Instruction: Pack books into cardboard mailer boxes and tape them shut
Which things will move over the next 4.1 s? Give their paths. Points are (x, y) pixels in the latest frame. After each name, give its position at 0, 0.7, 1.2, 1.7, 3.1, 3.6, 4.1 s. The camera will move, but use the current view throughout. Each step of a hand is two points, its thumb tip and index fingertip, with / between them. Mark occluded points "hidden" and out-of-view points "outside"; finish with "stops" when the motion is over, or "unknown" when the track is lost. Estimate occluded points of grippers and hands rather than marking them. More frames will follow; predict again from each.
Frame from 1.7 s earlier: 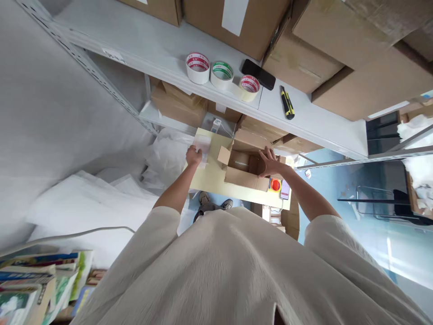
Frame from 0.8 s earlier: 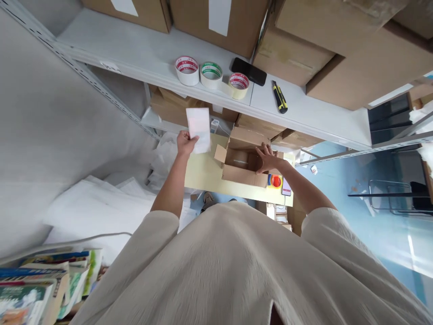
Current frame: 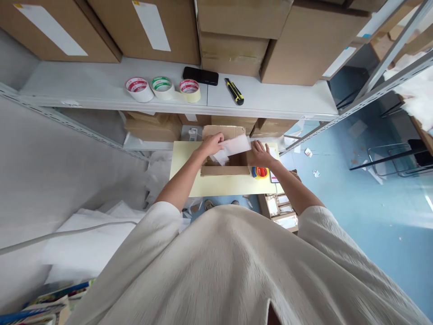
book wrapped in white foam: (232, 147) (222, 160) hidden hidden hidden hidden hidden
orange and blue tape dispenser: (260, 172) (260, 172) (260, 172) (260, 172) (262, 160) (231, 144) (238, 147)
left hand: (224, 149)/(224, 143) (216, 175)/(213, 152) (212, 156)/(209, 146) (216, 157)/(213, 138) (221, 163)/(217, 152) (221, 163)/(219, 152) (216, 150)/(218, 146)
right hand: (247, 165)/(249, 144) (242, 148)/(243, 139) (242, 145)/(242, 140) (237, 144)/(238, 126) (266, 160)/(266, 163) (232, 158)/(238, 148) (242, 159)/(243, 148)

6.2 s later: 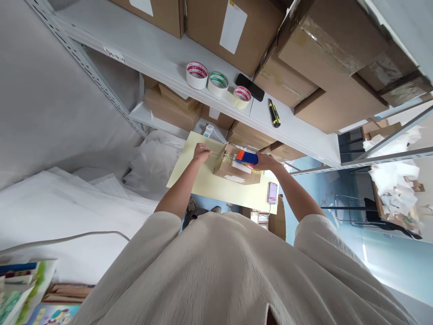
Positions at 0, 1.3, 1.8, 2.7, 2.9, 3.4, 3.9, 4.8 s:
orange and blue tape dispenser: (247, 158) (248, 159) (254, 162) (269, 178) (264, 176) (260, 175) (262, 179) (268, 184)
left hand: (213, 152)/(206, 145) (233, 158)/(233, 144) (237, 168)/(234, 148) (236, 165)/(232, 148) (237, 165)/(232, 149) (238, 166)/(233, 149) (232, 167)/(230, 150) (220, 163)/(219, 154)
right hand: (253, 168)/(254, 160) (252, 169)/(255, 161) (260, 172)/(260, 164) (276, 187)/(274, 179) (270, 185)/(268, 176) (258, 184)/(262, 177) (262, 185)/(263, 183) (253, 179)/(255, 171)

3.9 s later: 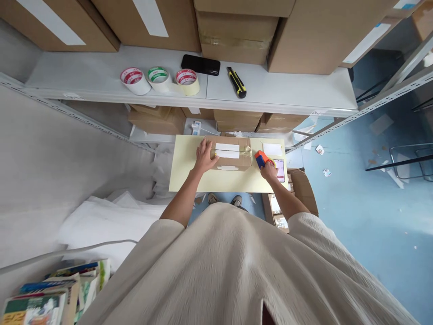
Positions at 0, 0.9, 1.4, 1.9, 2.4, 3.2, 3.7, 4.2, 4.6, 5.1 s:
brown cardboard mailer box: (227, 153) (224, 163) (222, 159) (219, 153) (217, 154) stops
orange and blue tape dispenser: (262, 160) (262, 165) (260, 162) (261, 161) (263, 157) (269, 167) (272, 173) (253, 182) (249, 182) (247, 182)
left hand: (219, 157)/(212, 141) (204, 158)/(200, 149) (223, 171)/(222, 158) (222, 165)/(220, 151) (233, 151)/(235, 147) (247, 153)/(243, 157) (251, 147)/(250, 148) (248, 153)/(246, 145) (245, 157)/(243, 151) (244, 154)/(241, 153)
right hand: (263, 166)/(265, 164) (242, 164)/(245, 154) (253, 162)/(255, 158) (257, 167)/(258, 167) (262, 163)/(265, 162) unknown

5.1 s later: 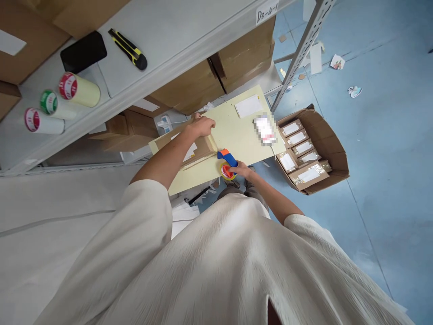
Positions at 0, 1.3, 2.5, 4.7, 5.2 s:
brown cardboard mailer box: (187, 147) (189, 146) (183, 146) (179, 142) (179, 142)
orange and blue tape dispenser: (227, 163) (229, 157) (235, 157) hidden (215, 164)
left hand: (216, 132)/(215, 131) (196, 118)/(190, 111) (208, 133)/(197, 120) (210, 133)/(198, 118) (209, 136)/(201, 121)
right hand: (228, 171)/(231, 168) (233, 164)/(234, 160) (238, 163)/(239, 159) unknown

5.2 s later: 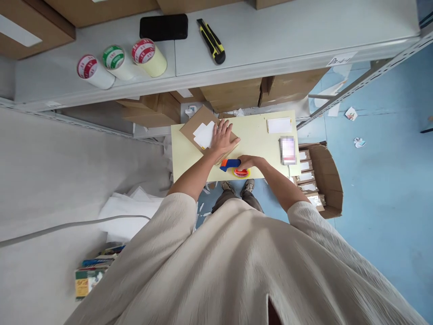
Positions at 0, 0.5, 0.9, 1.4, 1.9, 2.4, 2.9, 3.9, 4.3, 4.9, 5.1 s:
brown cardboard mailer box: (208, 135) (205, 143) (207, 147) (211, 147) (213, 148) (214, 137) (214, 139) (213, 138) (207, 138) stops
orange and blue tape dispenser: (234, 166) (264, 140) (268, 43) (275, 39) (276, 31) stops
left hand: (239, 139)/(234, 123) (232, 135)/(224, 122) (212, 138)/(209, 125) (191, 141)/(190, 130) (193, 137)/(189, 125) (183, 127)/(182, 124) (194, 144)/(196, 131) (217, 145)/(218, 128) (251, 135)/(258, 127) (263, 142)/(265, 138) (262, 143)/(264, 139)
right hand: (241, 173)/(241, 166) (266, 139)/(270, 142) (273, 55)/(277, 41) (272, 63)/(273, 45) (228, 140)/(235, 135) (231, 128)/(241, 120) (232, 146)/(231, 127) (241, 138)/(244, 134) (277, 138)/(275, 134) (278, 133)/(275, 128) (276, 132)/(273, 127)

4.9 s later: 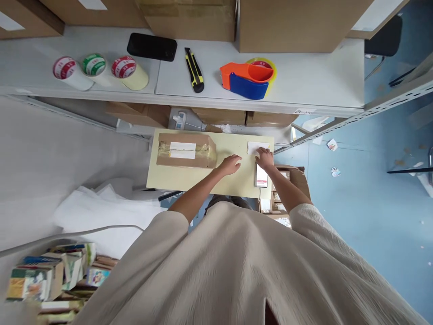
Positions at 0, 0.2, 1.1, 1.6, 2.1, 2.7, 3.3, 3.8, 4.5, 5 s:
white shipping label: (257, 147) (257, 148) (251, 147) (242, 146) (239, 147) (240, 142) (212, 142) (171, 150) (154, 149) (141, 149)
left hand: (239, 164)/(242, 160) (238, 164)/(241, 160) (246, 147)/(245, 145) (233, 143)/(234, 145) (229, 147)/(232, 147) (233, 141)/(235, 141) (206, 142)/(211, 137) (173, 153)/(182, 150) (160, 151)/(166, 149) (137, 146)/(137, 152)
right hand: (256, 157)/(255, 151) (254, 155)/(254, 150) (254, 147)/(253, 144) (251, 144)/(252, 147) (249, 145)/(252, 147) (252, 145)/(251, 148) (217, 140)/(225, 147) (162, 156)/(177, 156) (147, 156)/(161, 156) (154, 150)/(163, 153)

